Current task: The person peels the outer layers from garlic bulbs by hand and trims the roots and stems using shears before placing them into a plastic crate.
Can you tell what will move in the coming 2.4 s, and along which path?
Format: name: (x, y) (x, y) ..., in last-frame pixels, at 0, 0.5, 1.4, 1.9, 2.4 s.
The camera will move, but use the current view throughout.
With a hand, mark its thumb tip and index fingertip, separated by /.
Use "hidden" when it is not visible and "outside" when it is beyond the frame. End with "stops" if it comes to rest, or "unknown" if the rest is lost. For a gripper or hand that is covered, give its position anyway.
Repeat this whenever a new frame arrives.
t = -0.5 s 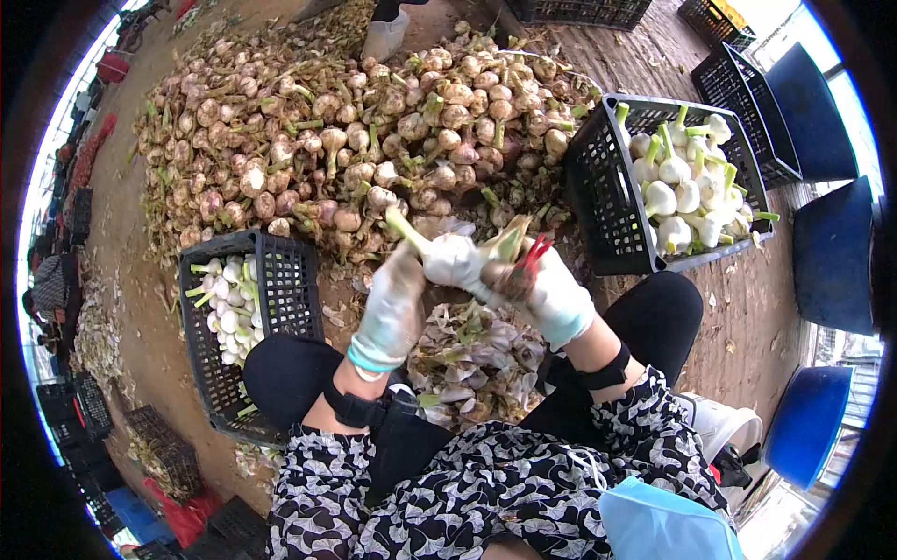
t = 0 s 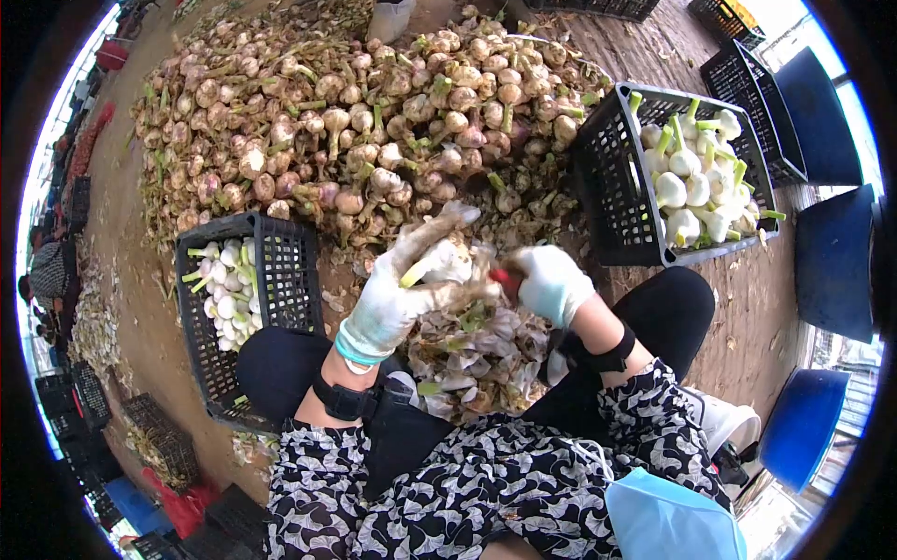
white garlic bulb with green stem: (444, 263) (455, 262) (428, 277) (434, 269) (426, 273)
red-handled shears: (502, 279) (508, 274) (538, 241) (518, 236) (477, 289)
left hand: (461, 295)/(446, 220) (465, 292)/(451, 230) (409, 234)/(440, 215) (404, 227)/(452, 238) (396, 224)/(427, 217)
right hand: (506, 275)/(503, 262) (491, 256)/(498, 247) (484, 273)/(469, 246) (486, 251)/(475, 265) (462, 287)/(450, 248)

